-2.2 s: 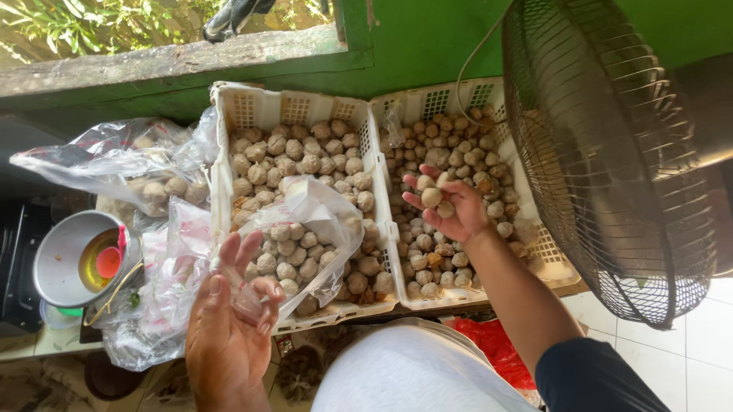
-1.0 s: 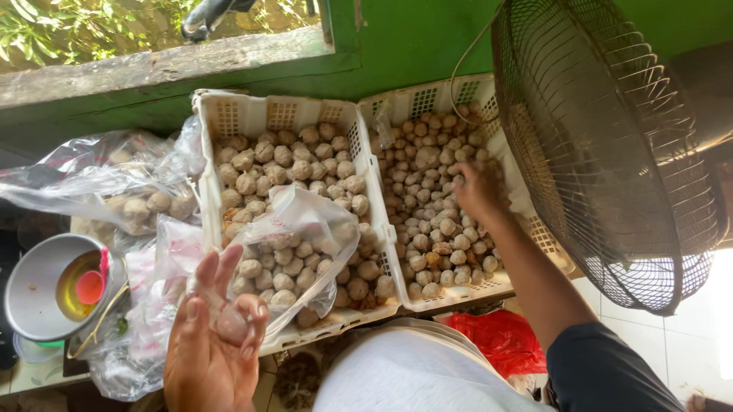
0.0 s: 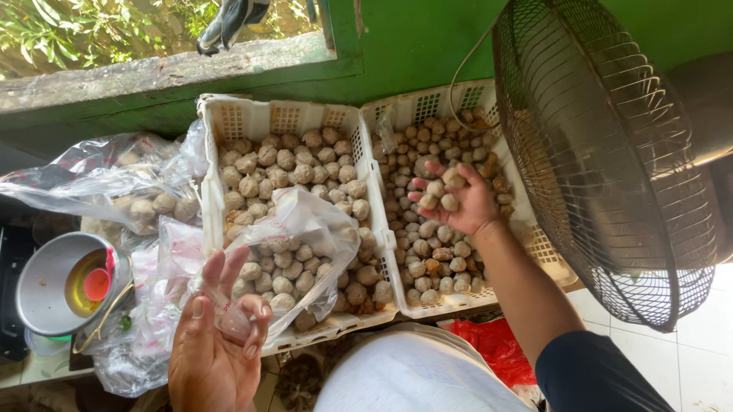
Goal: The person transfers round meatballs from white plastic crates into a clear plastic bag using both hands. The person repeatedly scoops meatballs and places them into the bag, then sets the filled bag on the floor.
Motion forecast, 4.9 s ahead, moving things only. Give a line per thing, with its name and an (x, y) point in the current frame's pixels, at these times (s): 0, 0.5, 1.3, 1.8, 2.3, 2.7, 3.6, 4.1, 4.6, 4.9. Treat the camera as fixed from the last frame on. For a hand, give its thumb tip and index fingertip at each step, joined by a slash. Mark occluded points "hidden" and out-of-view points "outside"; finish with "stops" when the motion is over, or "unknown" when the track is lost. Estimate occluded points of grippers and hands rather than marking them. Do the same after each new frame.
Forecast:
clear plastic bag of meatballs: (291, 261) (290, 260) (282, 267) (284, 265) (286, 268) (284, 268) (282, 266) (275, 274) (294, 257) (296, 258)
handful of small meatballs: (440, 189) (436, 192) (427, 202) (436, 191) hidden hidden (385, 224) hidden hidden hidden
left hand: (194, 297)/(218, 256) (197, 294)/(220, 255) (201, 296)/(224, 257) (209, 293)/(232, 253) (204, 299)/(227, 260) (205, 300)/(225, 263) (212, 292)/(232, 255) (191, 292)/(216, 256) (202, 293)/(222, 256) (197, 298)/(221, 257)
right hand: (457, 166)/(429, 169) (427, 201)/(432, 195) (445, 178)/(411, 177) (439, 164)/(426, 169) (423, 210)/(426, 202) (417, 217)/(414, 209) (400, 196)/(370, 201) (310, 244)/(297, 237) (410, 227)/(395, 204) (404, 224)/(393, 209)

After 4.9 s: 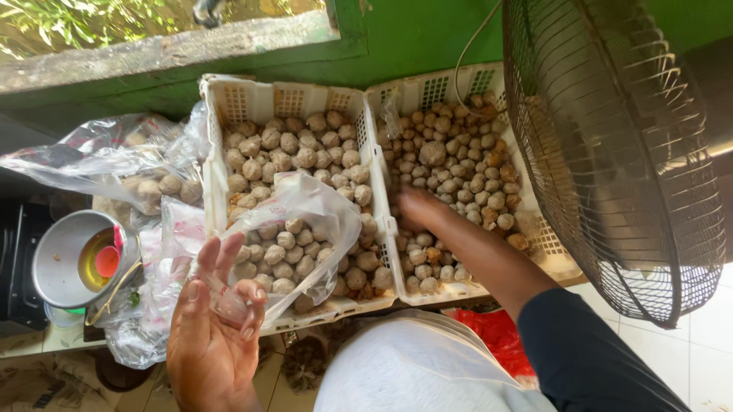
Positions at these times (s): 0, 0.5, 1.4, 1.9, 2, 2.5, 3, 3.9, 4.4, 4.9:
left hand: (189, 284)/(215, 244) (190, 279)/(215, 241) (202, 259)/(225, 225) (196, 272)/(219, 238) (194, 273)/(218, 238) (192, 280)/(214, 242) (193, 278)/(216, 240) (198, 275)/(220, 240) (201, 277)/(223, 243) (195, 279)/(221, 242)
right hand: (405, 214)/(394, 198) (470, 167)/(442, 164) (246, 252)/(242, 233) (448, 181)/(464, 148) (435, 177)/(455, 145) (429, 180)/(426, 168) (486, 154)/(458, 156) (433, 187)/(434, 193) (451, 169)/(458, 168) (445, 193)/(447, 189)

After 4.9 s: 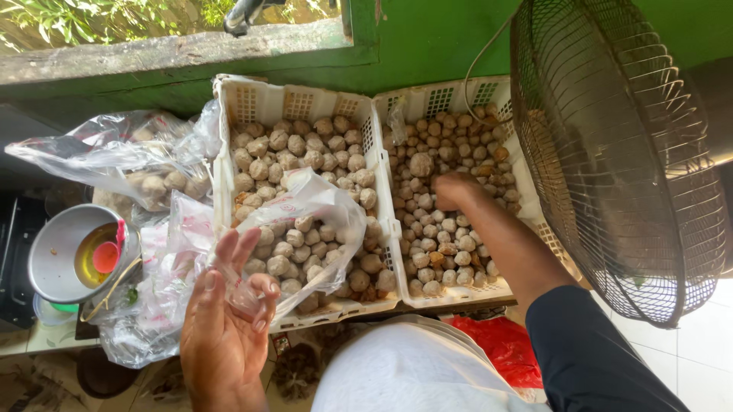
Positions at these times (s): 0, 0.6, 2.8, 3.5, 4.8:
clear plastic bag of meatballs: (298, 243) hidden (85, 280) outside outside
left hand: (208, 273)/(233, 238) (211, 277)/(234, 240) outside outside outside
right hand: (445, 201)/(447, 197) (431, 176)/(411, 184) (367, 256)/(366, 248) (369, 239)/(370, 239) (326, 280)/(322, 278)

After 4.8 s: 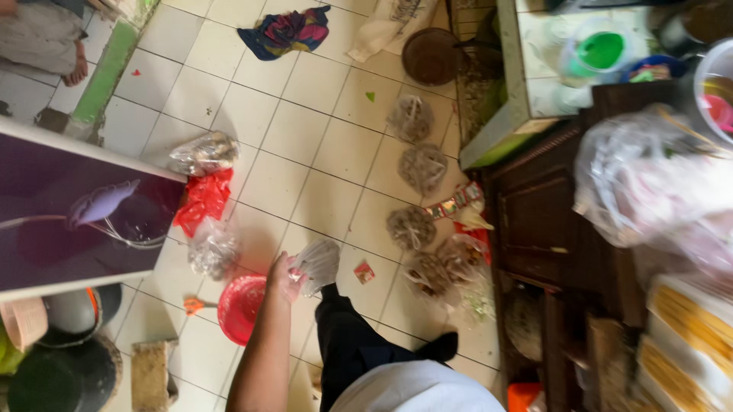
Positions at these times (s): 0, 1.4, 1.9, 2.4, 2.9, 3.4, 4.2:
clear plastic bag of meatballs: (316, 264) (511, 334) hidden hidden hidden hidden hidden
left hand: (285, 241)/(297, 247) outside outside outside outside outside outside
right hand: (672, 388)/(678, 385) outside outside outside outside outside outside

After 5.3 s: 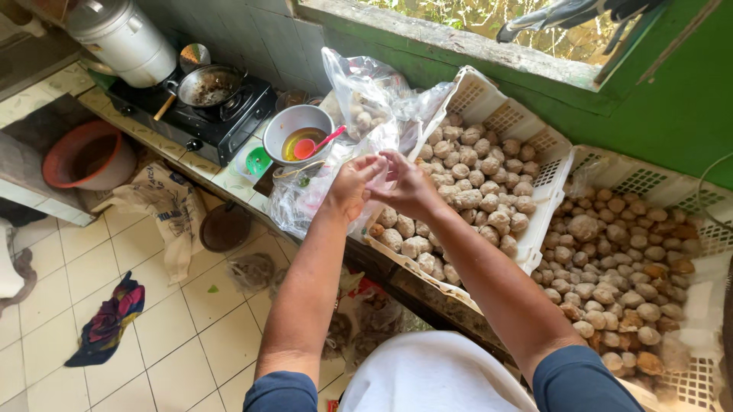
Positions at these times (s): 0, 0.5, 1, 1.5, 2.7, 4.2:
thin plastic bag with red print: (376, 154) (387, 160) (540, 247) (495, 341) (492, 321) (402, 356)
left hand: (377, 163)/(385, 160) (396, 182)/(394, 184) (374, 198)/(375, 178) (445, 335)/(455, 321) (445, 335)/(438, 289) (387, 351)/(392, 346)
right hand: (376, 186)/(384, 157) (410, 166)/(402, 167) (642, 268)/(638, 260) (559, 345)/(551, 327) (550, 322)/(540, 330) (454, 351)/(477, 317)

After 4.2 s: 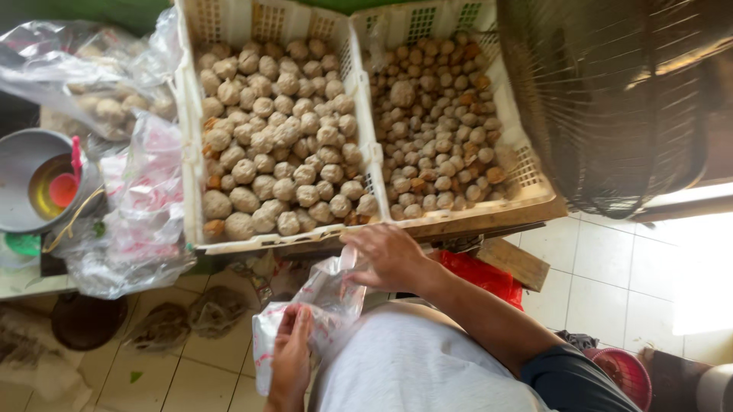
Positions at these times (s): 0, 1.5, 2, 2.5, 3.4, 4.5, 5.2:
thin plastic bag with red print: (312, 315) (321, 247) (297, 282) (177, 316) (2, 347) (159, 76) (257, 121)
handful of small meatballs: hidden hidden hidden hidden (431, 120) (455, 142) (459, 141)
left hand: (303, 316)/(305, 308) (297, 274)/(290, 268) (290, 323)/(282, 290) (284, 253)/(255, 215) (151, 334)/(150, 307) (352, 112)/(359, 104) (393, 105)/(413, 94)
right hand: (344, 280)/(344, 236) (342, 187)/(343, 189) (410, 142)/(420, 122) (392, 173)/(406, 140) (450, 99)/(425, 99) (473, 121)/(443, 110) (457, 125)/(457, 124)

